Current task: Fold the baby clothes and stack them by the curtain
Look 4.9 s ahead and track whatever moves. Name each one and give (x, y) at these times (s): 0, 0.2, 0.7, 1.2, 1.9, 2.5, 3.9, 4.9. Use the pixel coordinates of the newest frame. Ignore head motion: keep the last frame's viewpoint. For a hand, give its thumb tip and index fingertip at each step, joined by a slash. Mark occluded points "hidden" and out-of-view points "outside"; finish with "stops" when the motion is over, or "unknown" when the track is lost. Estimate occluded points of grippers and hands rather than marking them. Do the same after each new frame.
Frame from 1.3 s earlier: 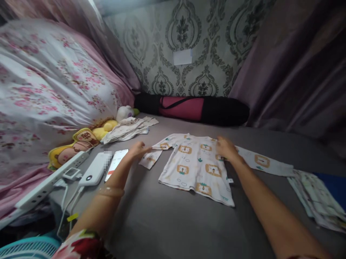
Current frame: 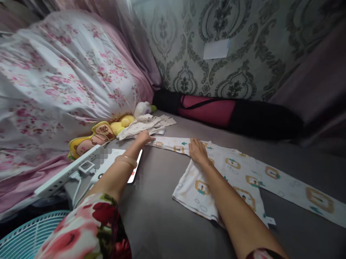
white lion-print baby shirt: (223, 176) (224, 178) (223, 179) (223, 179) (223, 179) (223, 179) (226, 188) (224, 189)
left hand: (155, 139)/(148, 137) (154, 136)/(150, 135) (153, 135)/(152, 135) (186, 139)/(185, 135) (160, 137)/(158, 133) (204, 150)/(208, 146) (185, 191)/(178, 193) (181, 187)/(179, 180)
right hand: (191, 144)/(191, 140) (188, 145)/(192, 140) (181, 147)/(192, 139) (186, 149)/(191, 139) (183, 148)/(192, 139) (227, 160)/(229, 152) (269, 251)/(272, 257) (270, 238)/(265, 234)

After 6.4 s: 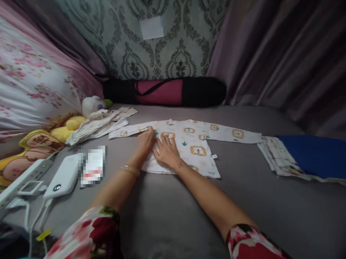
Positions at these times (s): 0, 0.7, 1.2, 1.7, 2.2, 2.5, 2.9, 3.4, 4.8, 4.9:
left hand: (153, 131)/(152, 132) (171, 149)/(170, 140) (188, 144)/(188, 145) (205, 146)/(206, 138) (221, 159)/(210, 145) (234, 177)/(214, 155) (238, 214)/(232, 184) (170, 151)/(163, 142) (167, 151)/(163, 143) (167, 151)/(163, 143)
right hand: (153, 150)/(158, 138) (180, 154)/(180, 143) (214, 144)/(209, 142) (220, 136)/(214, 134) (220, 134)/(215, 134) (220, 134)/(215, 134) (219, 135)/(214, 132) (189, 146)/(193, 137) (178, 190)/(169, 175) (183, 196)/(169, 184)

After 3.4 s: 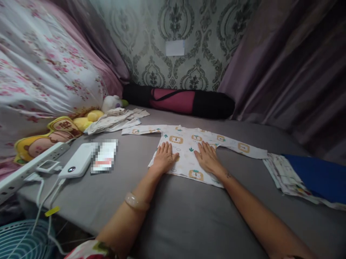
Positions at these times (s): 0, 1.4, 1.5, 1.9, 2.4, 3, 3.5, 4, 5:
left hand: (176, 154)/(171, 145) (174, 154)/(170, 146) (173, 154)/(170, 146) (190, 163)/(190, 154) (193, 169)/(191, 157) (164, 153)/(165, 150) (204, 137)/(205, 137) (214, 142)/(213, 136) unknown
right hand: (195, 152)/(199, 144) (182, 191)/(174, 176) (187, 197)/(174, 184) (198, 172)/(189, 173) (196, 169)/(192, 158) (205, 165)/(199, 161) unknown

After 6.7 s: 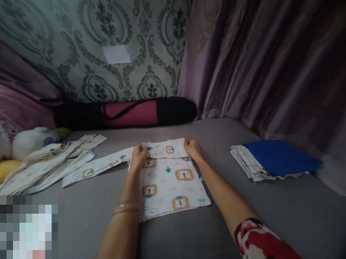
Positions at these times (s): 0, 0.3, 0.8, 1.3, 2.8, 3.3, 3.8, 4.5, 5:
left hand: (148, 146)/(148, 148) (144, 148)/(146, 148) (144, 147)/(144, 147) (144, 147)/(145, 148) (153, 152)/(148, 145) (148, 151)/(145, 145) (148, 153)/(147, 147) (130, 150)/(129, 146) (134, 149)/(132, 146)
right hand: (186, 142)/(187, 145) (184, 143)/(187, 144) (189, 137)/(189, 142) (185, 140)/(185, 143) (171, 148)/(176, 140) (174, 148)/(179, 139) (172, 147)/(175, 139) (157, 152)/(158, 145) (137, 159)/(140, 149)

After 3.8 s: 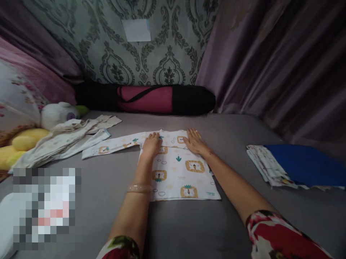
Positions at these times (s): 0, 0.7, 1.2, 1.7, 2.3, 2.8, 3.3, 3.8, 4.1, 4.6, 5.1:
left hand: (160, 140)/(159, 135) (144, 135)/(142, 131) (147, 135)/(145, 132) (159, 143)/(163, 138) (162, 143)/(162, 140) (163, 143)/(160, 136) (108, 142)/(106, 140) (99, 150)/(87, 152) (99, 150)/(95, 150) (95, 121)/(95, 123) (138, 101)/(137, 99)
right hand: (184, 138)/(188, 131) (169, 140)/(170, 134) (149, 144)/(152, 135) (161, 143)/(161, 136) (177, 135)/(182, 130) (188, 137)/(192, 131) (179, 136)/(181, 128) (150, 146)/(153, 136) (150, 146)/(153, 136) (142, 142)/(144, 136) (137, 154)/(145, 134)

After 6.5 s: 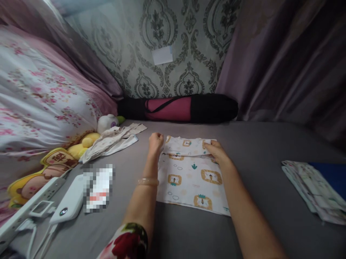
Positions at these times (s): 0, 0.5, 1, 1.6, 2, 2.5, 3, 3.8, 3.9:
left hand: (162, 136)/(163, 138) (169, 138)/(167, 139) (169, 138)/(166, 140) (166, 138)/(163, 139) (179, 143)/(179, 140) (182, 147)/(176, 140) (178, 147)/(174, 140) (173, 149)/(172, 141) (174, 149)/(172, 141)
right hand: (203, 145)/(203, 144) (207, 140)/(204, 144) (210, 144)/(209, 145) (212, 146)/(213, 144) (190, 145)/(189, 141) (191, 150)/(198, 142) (205, 151)/(205, 143) (203, 155)/(203, 146) (203, 154)/(202, 146)

